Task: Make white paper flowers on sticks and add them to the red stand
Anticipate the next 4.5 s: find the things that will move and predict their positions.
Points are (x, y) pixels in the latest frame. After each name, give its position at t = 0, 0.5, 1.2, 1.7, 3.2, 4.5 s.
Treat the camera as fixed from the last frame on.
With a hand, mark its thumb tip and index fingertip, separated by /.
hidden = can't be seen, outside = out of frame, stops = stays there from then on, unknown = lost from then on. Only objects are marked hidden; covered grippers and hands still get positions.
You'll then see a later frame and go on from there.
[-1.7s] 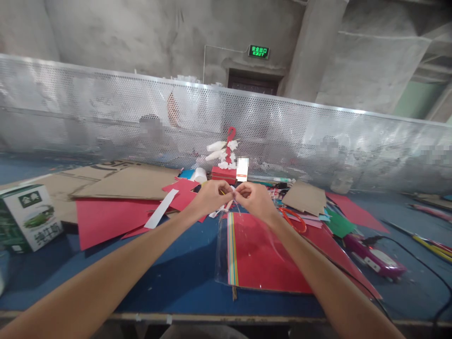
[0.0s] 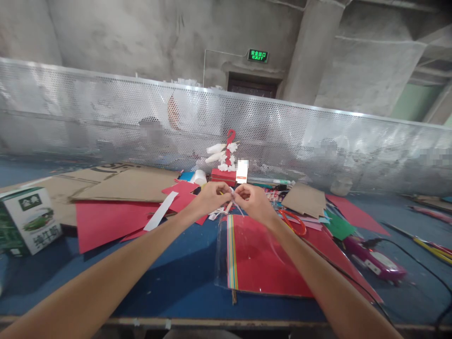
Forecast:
white paper strip: (235, 201) (235, 199) (235, 198) (235, 191) (248, 190) (254, 220)
white paper strip: (231, 199) (232, 197) (232, 197) (232, 194) (207, 184) (223, 195)
left hand: (230, 195)/(232, 198) (230, 194)/(231, 196) (234, 193)/(230, 196) (232, 196)/(231, 197) (207, 180)/(209, 182) (227, 191)/(228, 195)
right hand: (235, 197)/(235, 198) (236, 195)/(236, 196) (237, 194)/(238, 197) (234, 196)/(236, 195) (254, 189)/(254, 191) (247, 216)/(248, 216)

